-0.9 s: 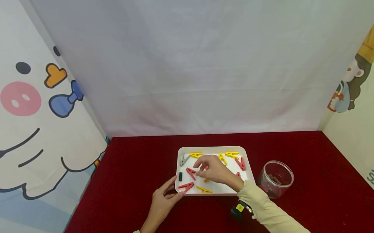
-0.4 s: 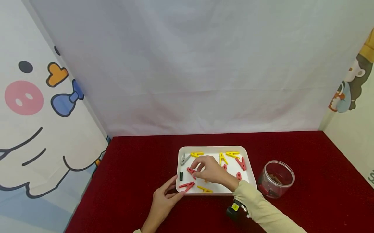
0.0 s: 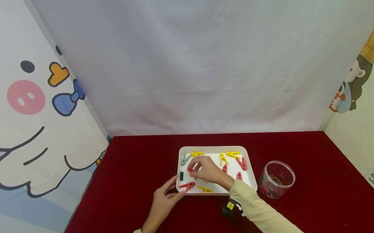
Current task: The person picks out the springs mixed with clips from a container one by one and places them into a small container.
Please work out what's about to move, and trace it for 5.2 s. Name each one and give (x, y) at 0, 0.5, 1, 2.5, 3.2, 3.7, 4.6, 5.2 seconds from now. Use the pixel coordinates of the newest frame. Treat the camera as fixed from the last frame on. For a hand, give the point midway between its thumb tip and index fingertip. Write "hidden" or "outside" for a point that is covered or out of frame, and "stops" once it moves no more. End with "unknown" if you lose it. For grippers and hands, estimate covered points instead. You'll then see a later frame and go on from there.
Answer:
small dark green spring: (182, 176) (182, 176) (182, 176) (186, 174) (193, 172) (197, 172) (203, 173) (208, 173)
right hand: (187, 169) (183, 169) (181, 171) (184, 173) (189, 170) (194, 171) (200, 171) (204, 171)

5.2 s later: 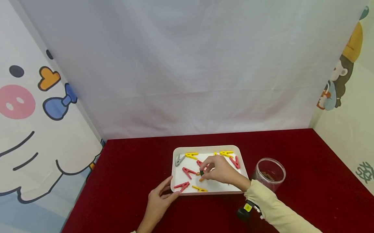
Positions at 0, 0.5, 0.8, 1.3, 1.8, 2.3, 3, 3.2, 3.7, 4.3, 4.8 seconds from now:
small dark green spring: (202, 173) (207, 174) (210, 173) (218, 173) (224, 170) (229, 170) (239, 168) (242, 168) (248, 168) (256, 167) (261, 167)
right hand: (198, 171) (203, 171) (206, 172) (213, 172) (219, 169) (225, 168) (234, 166) (236, 166) (242, 166) (250, 165) (254, 165)

